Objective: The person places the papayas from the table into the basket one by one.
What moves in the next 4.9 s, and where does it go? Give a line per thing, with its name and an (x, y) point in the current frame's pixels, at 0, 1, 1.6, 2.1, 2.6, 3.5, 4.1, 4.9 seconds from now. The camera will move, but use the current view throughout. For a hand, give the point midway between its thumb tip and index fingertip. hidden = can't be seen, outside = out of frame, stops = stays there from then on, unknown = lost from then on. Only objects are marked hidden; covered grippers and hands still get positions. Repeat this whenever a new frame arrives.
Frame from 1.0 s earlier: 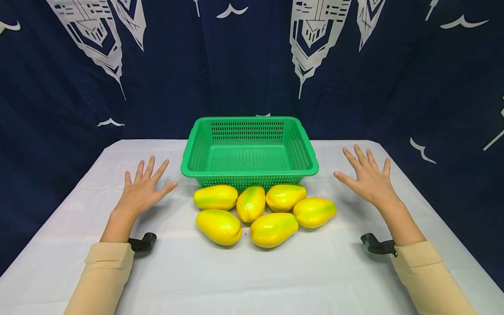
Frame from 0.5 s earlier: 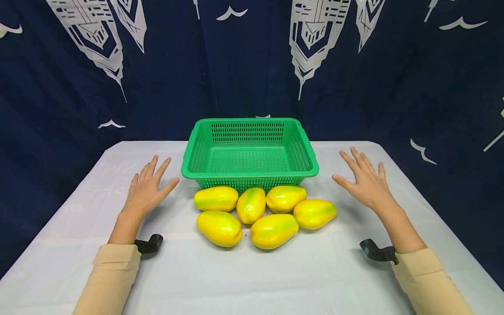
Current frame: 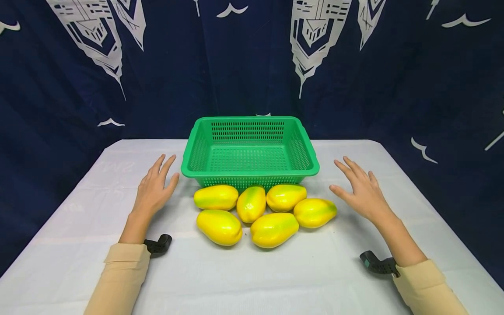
yellow papaya: (315, 213) (315, 213) (315, 213) (315, 213) (316, 213) (316, 212) (320, 204) (321, 190)
left hand: (182, 164) (192, 153) (195, 156) (198, 159) stops
right hand: (337, 173) (329, 200) (329, 211) (327, 214) (327, 213) (329, 214) (333, 205) (338, 193)

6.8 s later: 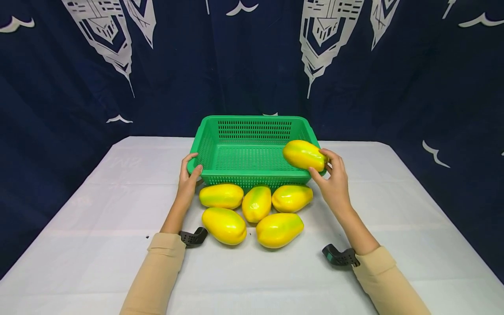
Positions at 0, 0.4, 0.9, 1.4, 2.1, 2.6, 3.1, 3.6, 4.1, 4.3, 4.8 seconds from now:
yellow papaya: (306, 157) (302, 160) (298, 167) stops
right hand: (321, 159) (314, 158) (310, 162) (314, 160) (317, 171) (308, 196) (301, 209) (290, 228) (285, 233) stops

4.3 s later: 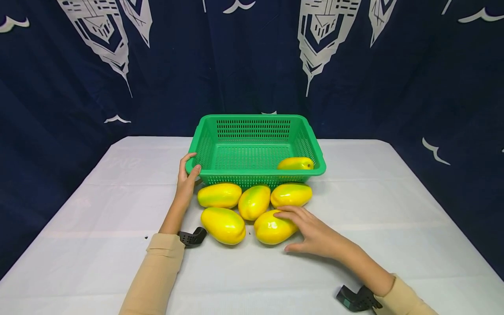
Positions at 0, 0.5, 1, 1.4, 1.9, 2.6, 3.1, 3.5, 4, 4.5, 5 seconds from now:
yellow papaya: (276, 227) (277, 229) (277, 230) (285, 219) (297, 200) (315, 182) (309, 167) (297, 154) (284, 155) (280, 158) (273, 162)
right hand: (284, 232) (285, 230) (285, 230) (291, 220) (305, 201) (323, 181) (318, 167) (305, 153) (293, 154) (289, 155) (286, 158)

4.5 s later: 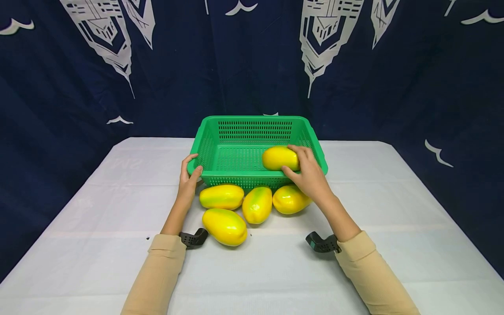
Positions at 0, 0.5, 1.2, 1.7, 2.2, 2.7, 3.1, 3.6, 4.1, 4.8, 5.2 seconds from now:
yellow papaya: (282, 159) (274, 163) (269, 167) stops
right hand: (291, 156) (287, 159) (283, 162) (292, 164) (302, 176) (304, 189) (303, 194) (301, 197) (303, 199) (303, 196) (307, 193)

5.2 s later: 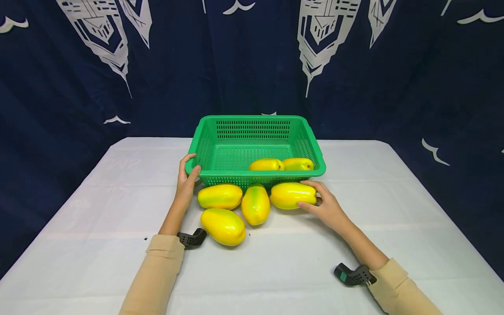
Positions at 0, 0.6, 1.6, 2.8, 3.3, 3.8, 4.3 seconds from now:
yellow papaya: (293, 196) (293, 198) (300, 192) (318, 165) (316, 155) (294, 147) (286, 150)
right hand: (305, 192) (304, 194) (314, 187) (334, 168) (331, 159) (308, 150) (300, 153)

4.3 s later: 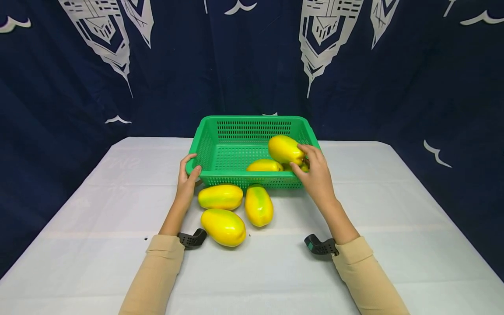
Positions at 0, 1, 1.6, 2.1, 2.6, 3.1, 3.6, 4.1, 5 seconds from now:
yellow papaya: (287, 151) (228, 156) stops
yellow papaya: (259, 206) (259, 206) (259, 206) (259, 206) (259, 206) (259, 204) (260, 203) (264, 204) (272, 194)
right hand: (301, 154) (300, 151) (281, 172) (271, 189) (262, 198) (256, 208) (259, 207) (264, 205) (278, 192)

